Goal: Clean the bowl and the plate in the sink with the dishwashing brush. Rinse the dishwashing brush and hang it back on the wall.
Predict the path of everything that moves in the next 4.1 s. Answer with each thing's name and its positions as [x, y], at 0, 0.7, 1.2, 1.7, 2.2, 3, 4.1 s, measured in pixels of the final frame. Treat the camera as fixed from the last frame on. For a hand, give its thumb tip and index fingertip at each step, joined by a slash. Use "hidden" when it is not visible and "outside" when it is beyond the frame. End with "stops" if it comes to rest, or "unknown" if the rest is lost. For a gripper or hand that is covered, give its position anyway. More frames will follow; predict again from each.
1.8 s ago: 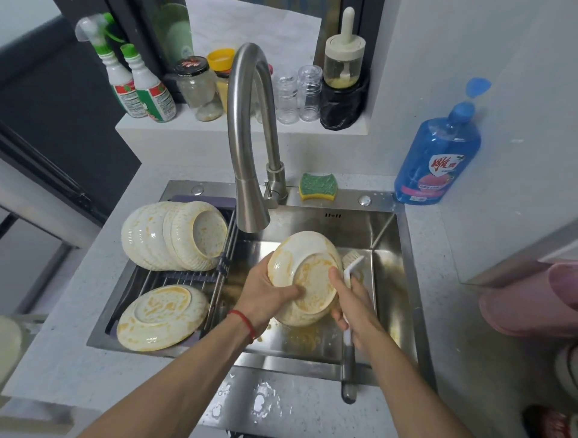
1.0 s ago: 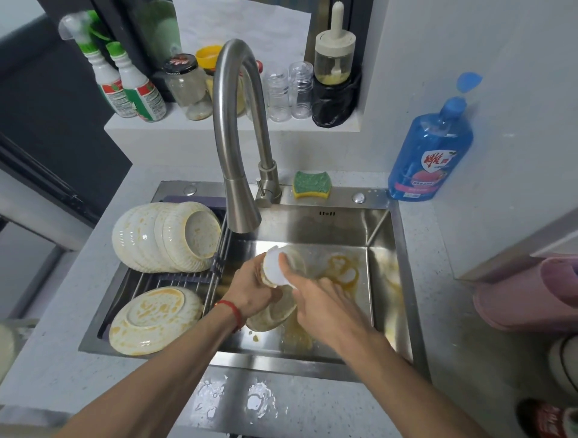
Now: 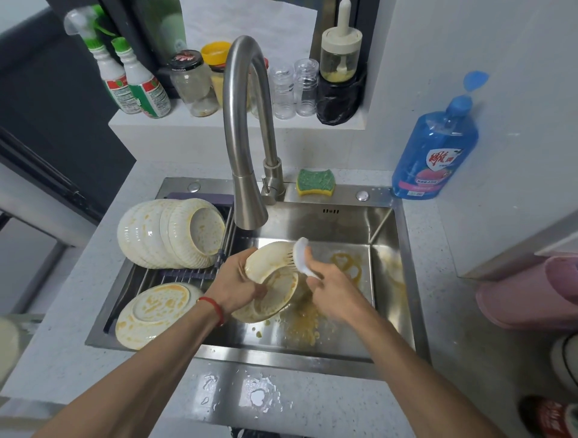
white dish brush with grey handle: [316, 274] [260, 279] [284, 294] [274, 321] [292, 294] [275, 309] [278, 269]
cream shallow bowl: [268, 282] [227, 288] [144, 309] [147, 304] [148, 295] stops
left hand: [262, 294]/[273, 264] [231, 299]/[242, 264] [143, 307]/[153, 297] [146, 292]/[137, 306] [239, 223]/[238, 222] [262, 246]/[265, 255] [264, 253]/[277, 256]
right hand: [312, 275]/[307, 241] [267, 287]/[254, 243] [275, 296]/[276, 264] [257, 290]/[258, 270] [278, 261]/[272, 245] [262, 270]/[261, 261] [282, 268]/[274, 263]

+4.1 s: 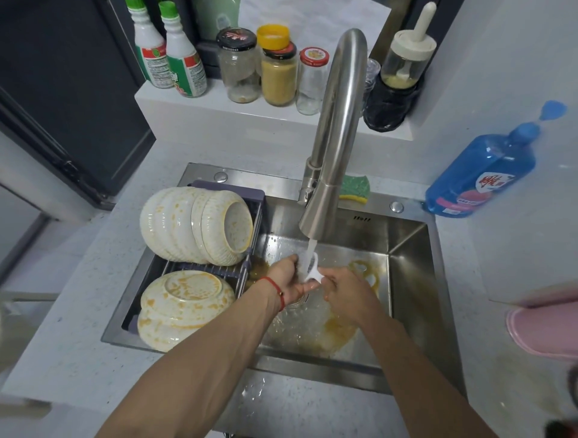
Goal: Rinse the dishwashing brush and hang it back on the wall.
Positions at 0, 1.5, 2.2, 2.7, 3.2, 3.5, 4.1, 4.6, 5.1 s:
white dish brush with grey handle: [319, 277] [334, 308] [326, 271] [337, 274] [375, 265] [360, 286] [397, 290] [554, 190] hidden
left hand: [299, 258]/[312, 262] [293, 266]/[303, 268] [300, 236]/[307, 240] [299, 190]/[303, 204] [295, 213]/[295, 210] [288, 281]/[294, 279] [340, 286]/[347, 276] [467, 252]/[466, 248] unknown
right hand: [325, 277]/[313, 270] [322, 283]/[309, 278] [331, 273]/[321, 265] [342, 278]/[337, 281] [376, 267]/[374, 249] [372, 296]/[361, 273] [365, 289]/[370, 285] [566, 182]/[560, 184] unknown

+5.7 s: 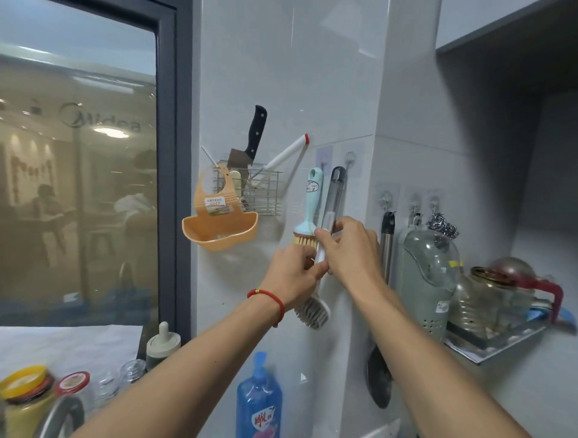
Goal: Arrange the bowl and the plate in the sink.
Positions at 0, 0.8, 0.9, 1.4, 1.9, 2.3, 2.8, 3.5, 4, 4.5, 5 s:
left hand: [324, 262]/[307, 273] outside outside unknown
right hand: [318, 227]/[331, 233] outside outside outside outside outside outside outside outside outside outside

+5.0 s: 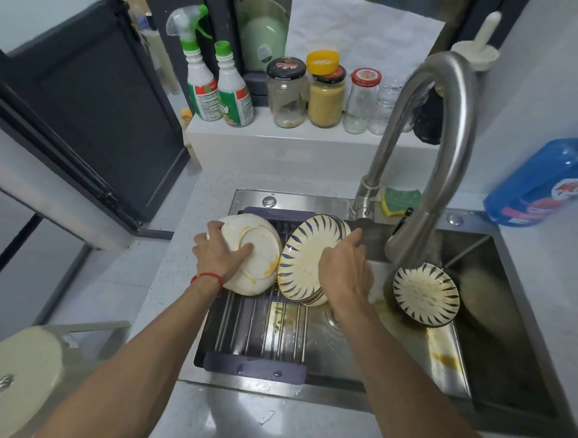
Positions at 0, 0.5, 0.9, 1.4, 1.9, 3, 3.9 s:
stack of blue-patterned bowls: [313, 259] [411, 288] [431, 287] [436, 291] [432, 288] stops
stack of cream dark-rimmed plates: [246, 254] [249, 254] [253, 252] [253, 252] [253, 252] [277, 251] [377, 308]
left hand: [251, 247]/[224, 230] [261, 252]/[233, 234] [366, 313]/[362, 287] [431, 318]/[432, 304] [344, 296]/[346, 287] [257, 269]/[259, 273] [364, 301]/[354, 292]
right hand: [337, 248]/[364, 229] [441, 307]/[443, 290] [450, 313]/[459, 302] [445, 323]/[444, 310] [380, 310]/[374, 294] [278, 251]/[308, 217] [420, 325]/[402, 292]

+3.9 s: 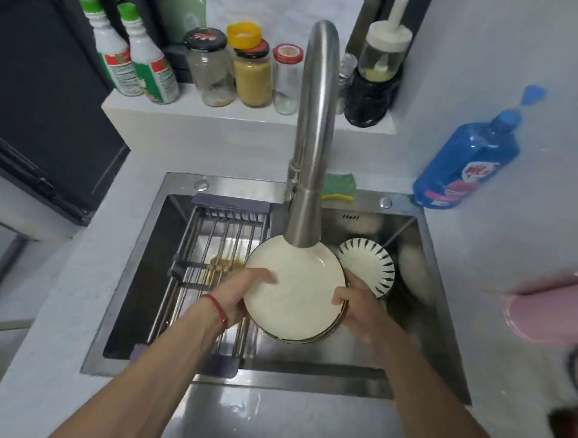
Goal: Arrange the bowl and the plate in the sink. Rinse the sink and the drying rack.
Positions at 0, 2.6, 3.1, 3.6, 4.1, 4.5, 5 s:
stack of cream dark-rimmed plates: [295, 289] [362, 332] stops
steel pull-out faucet head: [304, 218] [304, 218] [304, 218] [304, 218] [301, 216] [215, 205] [200, 201]
steel drying rack with purple ends: [210, 278] [210, 278] [210, 278] [210, 278] [210, 278] [188, 281] [181, 281]
left hand: [278, 282]/[278, 275] [283, 274]/[299, 276] [285, 268]/[291, 261] [299, 256]/[310, 257] [243, 298]/[249, 294] [180, 327]/[180, 328] [182, 349]/[172, 344]
right hand: [334, 303]/[323, 273] [298, 177]/[301, 195] [287, 263]/[283, 263] [297, 258]/[295, 263] [309, 243]/[295, 208] [197, 202]/[211, 199] [183, 199]/[199, 199]

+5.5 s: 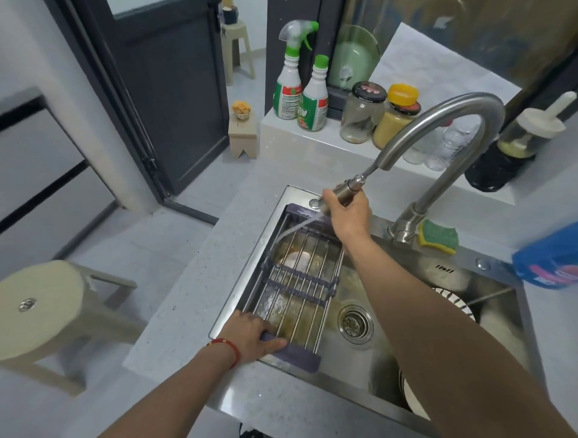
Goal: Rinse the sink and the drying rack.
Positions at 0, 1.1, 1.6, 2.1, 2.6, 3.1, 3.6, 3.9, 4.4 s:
steel pull-out faucet head: [340, 196] [334, 201] [346, 218] [365, 249] [359, 249] [349, 249] [395, 281] [438, 285] [455, 254]
left hand: [286, 339]/[266, 339] [286, 337]/[267, 336] [287, 337]/[270, 341] [268, 313]/[272, 318] [252, 315]/[267, 313] [252, 313]/[267, 311] [292, 304]/[306, 298] [422, 249]/[427, 240] [482, 214]/[478, 208]
right hand: [324, 188]/[332, 192] [318, 200]/[328, 201] [328, 219]/[338, 219] [349, 252]/[358, 251] [344, 249]/[352, 246] [333, 249]/[338, 247] [380, 286]/[390, 285] [426, 288]/[430, 289] [447, 248]/[441, 245]

